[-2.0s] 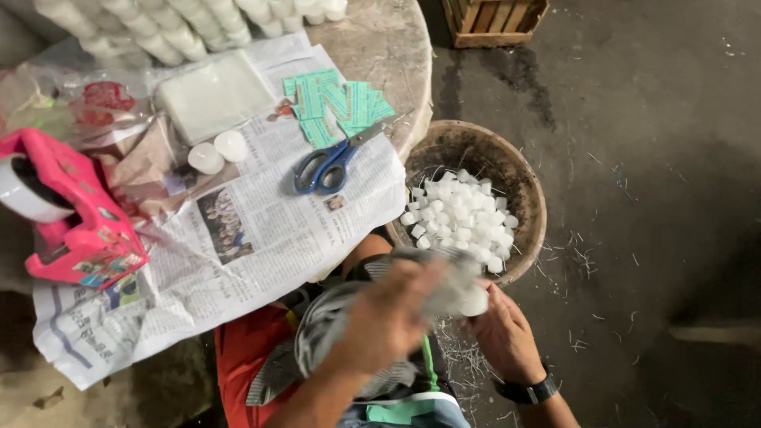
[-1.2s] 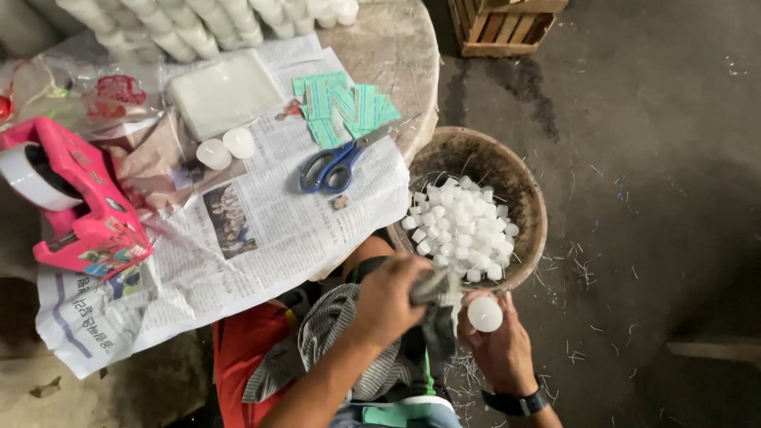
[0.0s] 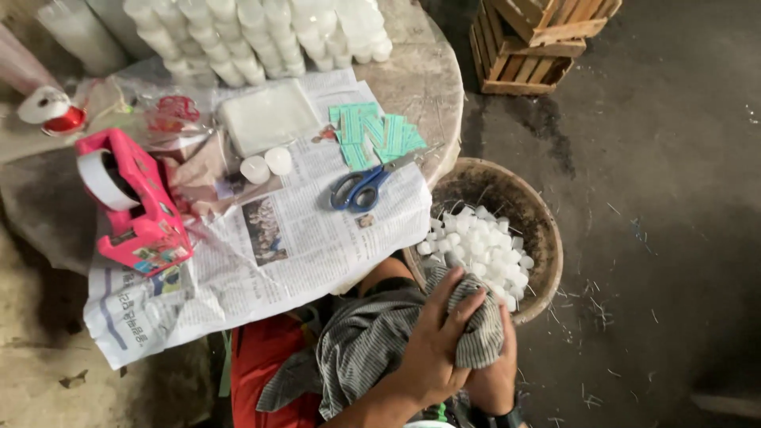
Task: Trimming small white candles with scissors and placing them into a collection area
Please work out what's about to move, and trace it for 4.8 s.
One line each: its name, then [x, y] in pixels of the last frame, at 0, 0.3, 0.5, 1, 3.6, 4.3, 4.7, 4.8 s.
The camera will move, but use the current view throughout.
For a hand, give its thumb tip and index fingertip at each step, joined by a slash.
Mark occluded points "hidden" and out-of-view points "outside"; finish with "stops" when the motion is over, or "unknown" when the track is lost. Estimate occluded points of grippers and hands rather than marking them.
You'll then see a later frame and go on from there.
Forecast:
blue-handled scissors: [377, 177] [377, 177] [377, 177] [377, 177] [377, 177] [378, 182] [373, 195] [373, 194]
gray striped cloth: [375, 345] [365, 334] [370, 332] [385, 336] stops
left hand: [484, 337]/[480, 290] [444, 279]/[447, 253] [438, 272]/[446, 259] [489, 338]/[481, 292] [387, 297]/[398, 273] [370, 200]/[367, 171] [358, 203]/[356, 182] [355, 202]/[357, 181]
right hand: [468, 327]/[481, 297] [425, 321]/[419, 305] [445, 358]/[427, 343] [471, 332]/[475, 299] [494, 291]/[496, 288] [460, 251]/[462, 244] [455, 233]/[454, 233] [456, 233]/[454, 234]

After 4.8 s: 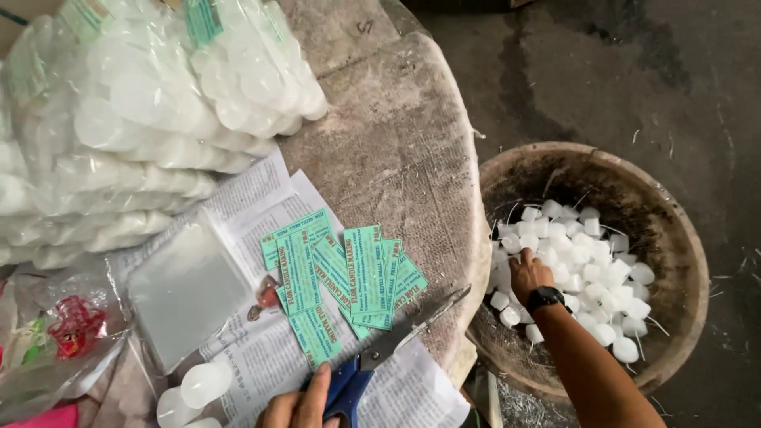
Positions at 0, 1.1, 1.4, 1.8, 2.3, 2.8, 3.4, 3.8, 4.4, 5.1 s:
blue-handled scissors: [360, 366] outside outside outside outside outside outside outside outside outside
left hand: [332, 407]/[324, 370] outside outside outside outside outside outside outside outside outside
right hand: [517, 267]/[515, 265] outside outside outside outside outside outside outside outside outside

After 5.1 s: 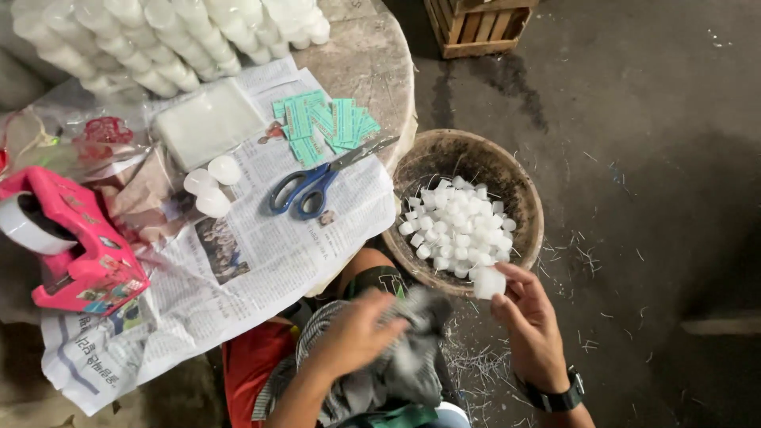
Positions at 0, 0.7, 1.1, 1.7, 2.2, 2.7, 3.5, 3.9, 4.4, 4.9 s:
gray striped cloth: [375, 357] [317, 363] [315, 362] [341, 351] [327, 365] [330, 348] [329, 345] [313, 350] [316, 358] [295, 387]
small white candle: [487, 282] [442, 311] [464, 303] [462, 294] [461, 286] [377, 268] [415, 286] [434, 295] [436, 296] [384, 240]
left hand: [405, 323]/[403, 312] [409, 299]/[409, 267] [414, 306]/[401, 282] [452, 335]/[446, 322] [420, 326]/[431, 290] [369, 279]/[369, 257] [432, 347]/[427, 309] [401, 310]/[422, 287] [417, 318]/[422, 280] [341, 411]/[374, 394]
right hand: [498, 297]/[499, 269] [453, 313]/[443, 272] [482, 297]/[454, 275] [478, 301]/[449, 288] [466, 314]/[451, 284] [389, 377]/[371, 348] [450, 301]/[426, 286] [447, 308]/[432, 266] [436, 317]/[438, 286] [385, 260]/[391, 220]

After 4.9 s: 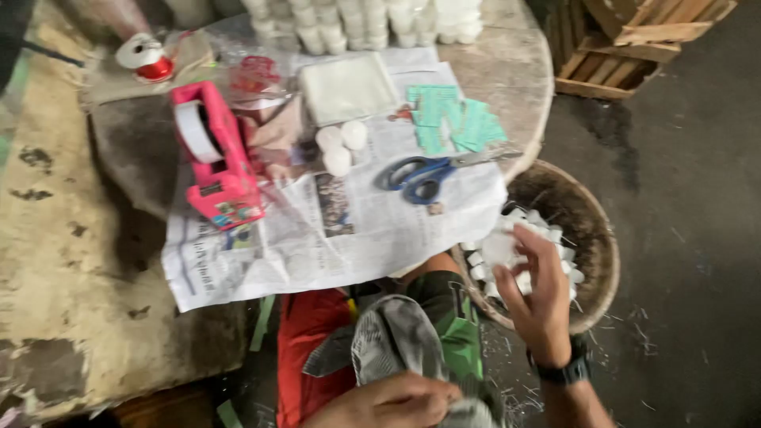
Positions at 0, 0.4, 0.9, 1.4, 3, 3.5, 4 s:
blue-handled scissors: [441, 168] [441, 168] [441, 168] [441, 168] [411, 189] [461, 231] [522, 283]
gray striped cloth: [398, 357] [407, 332] [418, 335] stops
small white candle: [502, 248] [376, 146] [368, 150] [360, 153] stops
small white candle: hidden hidden hidden hidden hidden [545, 257] [639, 283]
left hand: [443, 395]/[461, 392] [407, 346]/[405, 315] unknown
right hand: [499, 268]/[517, 231] [374, 158]/[371, 123] [344, 167]/[332, 131] [352, 183]/[341, 120] [539, 260]/[548, 254] [537, 254]/[551, 255] [642, 292]/[640, 278]

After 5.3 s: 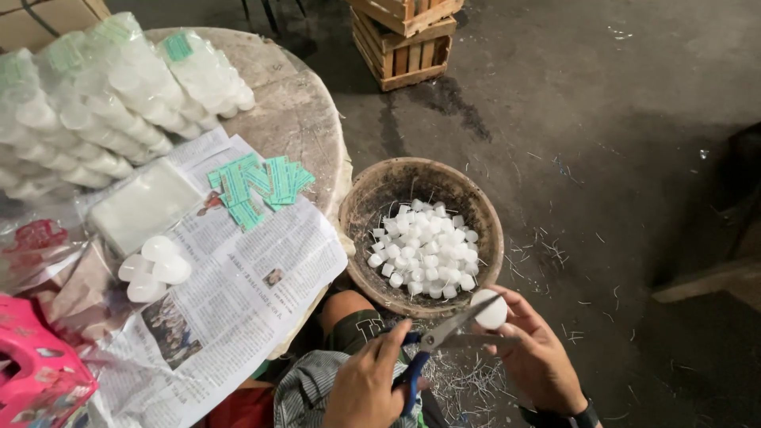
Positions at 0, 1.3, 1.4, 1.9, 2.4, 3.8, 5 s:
blue-handled scissors: [426, 344] [409, 342] [389, 322] [298, 250] [267, 232] stops
gray striped cloth: [315, 390] [315, 390] [315, 390] [315, 390] [315, 390] [329, 398] [338, 403]
small white candle: [489, 309] [500, 302] [501, 304] [484, 317] [451, 332] hidden [423, 357]
left hand: [413, 377]/[402, 317] [418, 385]/[402, 332] [390, 370]/[378, 324] [285, 290]/[278, 261] [358, 361]/[331, 352] [419, 365]/[418, 357] [368, 341]/[381, 322]
right hand: [502, 320]/[487, 293] [501, 323]/[518, 298] [502, 324]/[520, 295] [495, 333]/[494, 302] [462, 345]/[458, 319] [426, 349]/[424, 321] [409, 372]/[406, 334]

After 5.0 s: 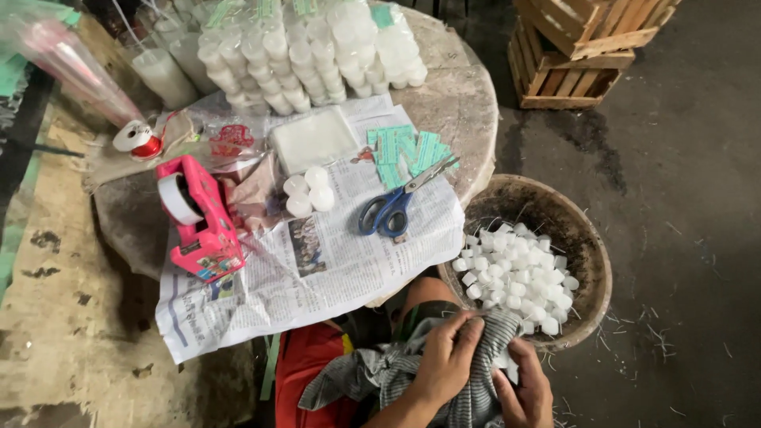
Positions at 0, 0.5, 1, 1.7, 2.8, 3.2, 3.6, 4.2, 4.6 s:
blue-handled scissors: [402, 195] [402, 195] [402, 195] [402, 195] [402, 195] [402, 195] [395, 197] [454, 255] [507, 323]
gray striped cloth: [410, 369] [407, 371] [404, 367] [423, 397] [391, 386] [391, 386] hidden hidden hidden
small white candle: [509, 366] hidden hidden [454, 336] [308, 221] stops
small white candle: hidden hidden hidden hidden hidden hidden hidden [545, 283] [614, 320]
left hand: [481, 323]/[493, 313] [476, 329]/[459, 338] [484, 340]/[475, 313] [453, 339]/[468, 339] [363, 280]/[397, 234] [431, 183]/[424, 161] [389, 219]/[384, 192] [493, 259]/[487, 267] [497, 358]/[505, 308]
right hand: [496, 372]/[501, 337] [483, 372]/[488, 328] [502, 344]/[479, 333] [442, 345]/[433, 307] [399, 293]/[406, 266] [540, 308]/[533, 292] [529, 291]/[535, 285] [546, 287]/[549, 281] [638, 327]/[607, 316]

